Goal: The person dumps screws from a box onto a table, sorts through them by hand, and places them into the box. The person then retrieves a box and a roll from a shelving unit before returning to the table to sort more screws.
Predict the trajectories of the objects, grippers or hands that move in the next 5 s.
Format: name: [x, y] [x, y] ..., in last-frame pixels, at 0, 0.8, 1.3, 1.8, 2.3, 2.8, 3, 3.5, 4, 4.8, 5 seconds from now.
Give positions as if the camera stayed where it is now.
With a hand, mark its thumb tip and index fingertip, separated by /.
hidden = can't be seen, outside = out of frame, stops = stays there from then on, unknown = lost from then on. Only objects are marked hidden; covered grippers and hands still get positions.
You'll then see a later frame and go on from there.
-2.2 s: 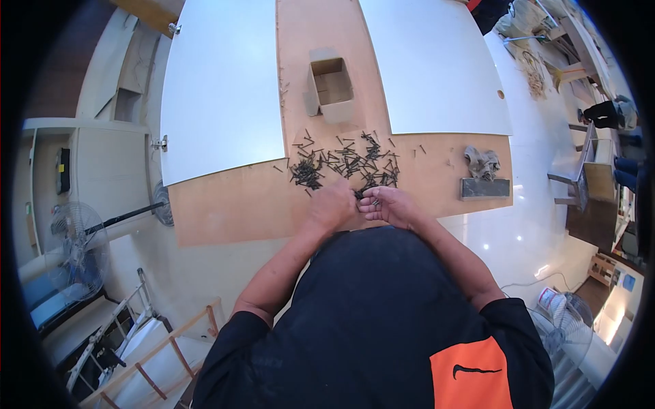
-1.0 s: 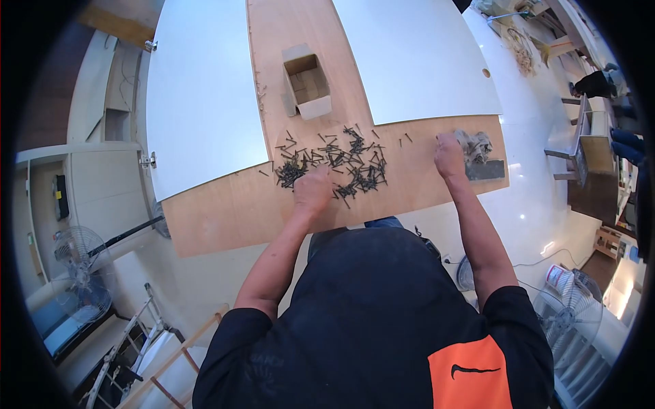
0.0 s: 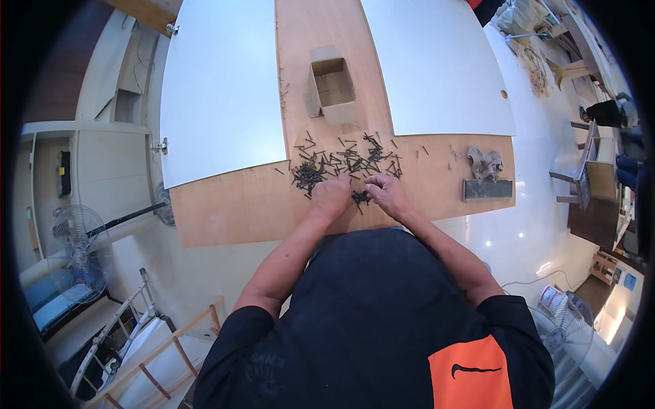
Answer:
left hand: [346, 187]/[341, 184] [345, 165]/[342, 167] [344, 168]/[343, 167] [367, 191]/[365, 196] [345, 199]/[346, 200] [317, 184]/[315, 185] [321, 191]/[319, 192] [324, 197]/[320, 196] [350, 184]/[348, 183] [339, 191]/[339, 193] [324, 204]/[319, 201]
right hand: [367, 185]/[365, 183] [429, 162]/[425, 159] [447, 157]/[448, 153] [379, 196]/[373, 188] [424, 174]/[422, 170] [427, 168]/[427, 163] [380, 183]/[380, 180] [353, 192]/[355, 192] [361, 195]/[361, 185] [434, 161]/[437, 155] [393, 192]/[393, 182]

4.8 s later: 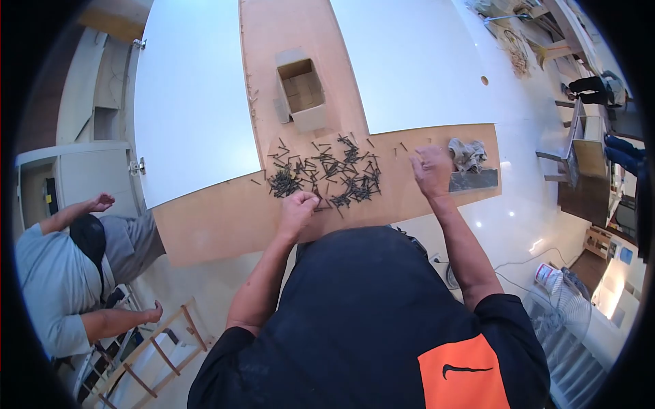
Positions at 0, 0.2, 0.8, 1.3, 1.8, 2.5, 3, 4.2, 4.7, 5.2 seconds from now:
left hand: [316, 198]/[317, 199] [303, 211]/[298, 209] [278, 190]/[321, 195] [308, 195]/[343, 201] [271, 200]/[268, 196] [287, 205]/[286, 197] [254, 199]/[253, 195] [324, 205]/[328, 199] [314, 209]/[315, 204] [334, 207]/[338, 193]
right hand: [412, 159]/[416, 152] [371, 194]/[370, 185] [331, 211]/[328, 204] [348, 213]/[347, 213] [434, 155]/[433, 149] [371, 199]/[370, 191] [376, 183]/[377, 182] [381, 201]/[384, 199] [378, 207]/[380, 205] [367, 201]/[361, 189]

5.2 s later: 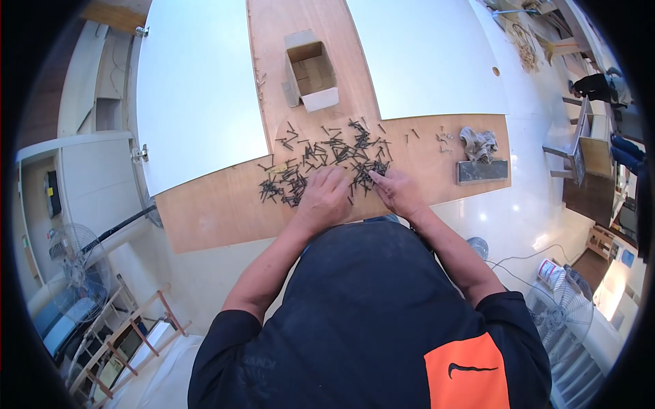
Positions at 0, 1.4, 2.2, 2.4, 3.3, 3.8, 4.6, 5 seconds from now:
small open cardboard box: [312, 73] [312, 73] [312, 73] [312, 73] [315, 78] [331, 81] [337, 81] [337, 81]
pile of black screws: [327, 160] [325, 162] [327, 171] stops
left hand: [345, 193]/[349, 178] [358, 150]/[361, 131] [343, 172]/[341, 134] [340, 190]/[345, 153] [335, 189]/[342, 173] [325, 174]/[327, 169] [330, 80]/[331, 73] [394, 146]/[400, 142]
right hand: [378, 187]/[373, 175] [385, 176]/[384, 164] [358, 147]/[364, 124] [356, 174]/[357, 146] [324, 104]/[331, 124] [356, 101]/[358, 118] [410, 141]/[419, 138] [412, 141]/[416, 145]

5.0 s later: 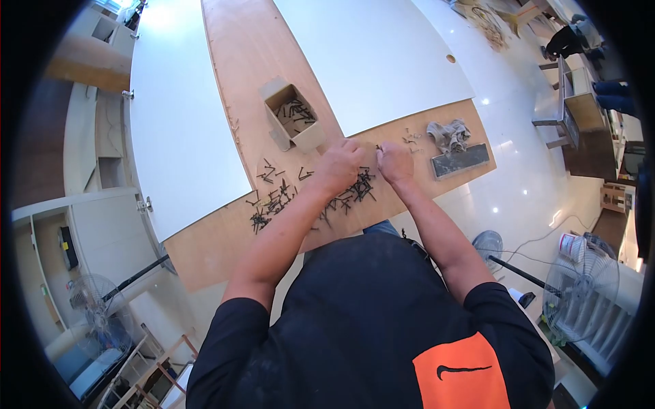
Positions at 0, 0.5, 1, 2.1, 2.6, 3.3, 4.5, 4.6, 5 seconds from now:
pile of black screws: [312, 196] [316, 194] [297, 202] [292, 200] [292, 200] [292, 200] [275, 201] [274, 201] [258, 202]
handful of black screws: hidden hidden hidden [302, 188] [291, 107] hidden hidden hidden hidden
left hand: [354, 159]/[360, 153] [344, 159]/[344, 156] [373, 198]/[374, 174] [304, 181]/[304, 175] [280, 110]/[281, 101] [344, 168]/[346, 158] [347, 215]/[352, 201] [343, 217]/[348, 204] [325, 199]/[324, 189]
right hand: [378, 150]/[383, 153] [389, 164]/[393, 161] [404, 180]/[407, 182] [391, 164]/[394, 156] [390, 168]/[393, 168] [369, 211]/[370, 206] [381, 183]/[384, 184] [378, 184]/[381, 184] [370, 185]/[374, 186]

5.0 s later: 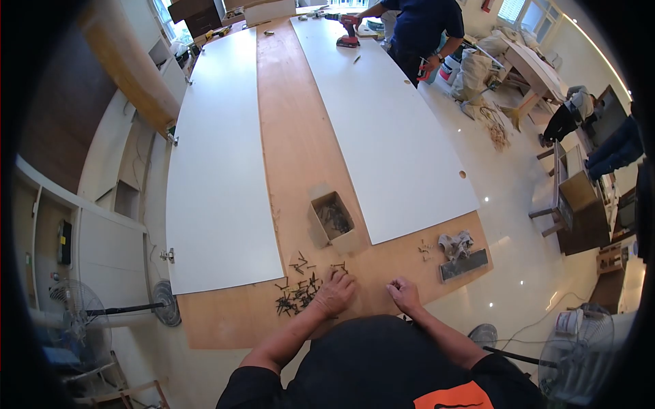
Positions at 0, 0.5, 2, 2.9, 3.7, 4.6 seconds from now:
pile of black screws: [303, 290] [305, 292] [316, 300] [320, 301] [316, 297] [325, 289]
left hand: [352, 295]/[352, 287] [350, 291]/[349, 276] [338, 296]/[334, 292] [321, 233]/[315, 233] [307, 308]/[300, 293] [308, 280]/[302, 266]
right hand: [388, 286]/[391, 287] [387, 287]/[389, 287] [391, 287]/[393, 288] [385, 287]/[385, 281] [372, 278]/[373, 278] [385, 291]/[387, 292]

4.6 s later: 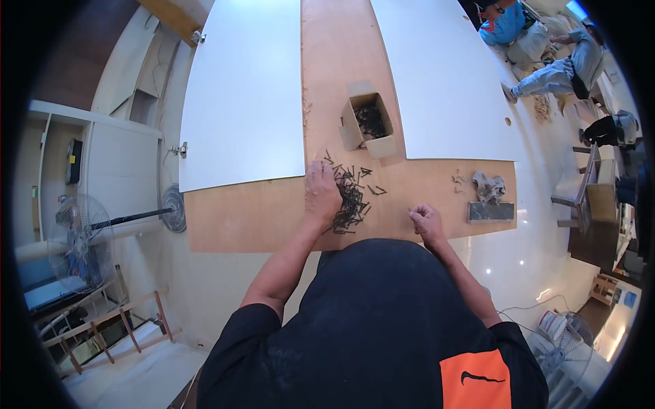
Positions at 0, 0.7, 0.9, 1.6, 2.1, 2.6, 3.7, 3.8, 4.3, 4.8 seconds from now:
pile of black screws: [348, 196] [347, 195] [347, 195] [349, 197] [350, 196] [353, 196] [365, 191] [366, 190] [350, 204] [350, 204]
handful of black screws: hidden hidden hidden hidden hidden hidden hidden hidden [342, 188] [369, 117]
left hand: [331, 182]/[328, 165] [340, 117]/[338, 115] [342, 118]/[341, 114] [338, 174]/[337, 168] [354, 236]/[341, 200] [358, 219]/[343, 181] [360, 208]/[367, 190] [358, 208]/[367, 191] [338, 194]/[344, 183] [367, 117]/[371, 104]
right hand: [411, 213]/[412, 215] [412, 221]/[413, 222] [418, 225]/[419, 228] [408, 200]/[410, 201] [383, 171]/[384, 170] [377, 191]/[379, 189] [401, 197]/[403, 192] stops

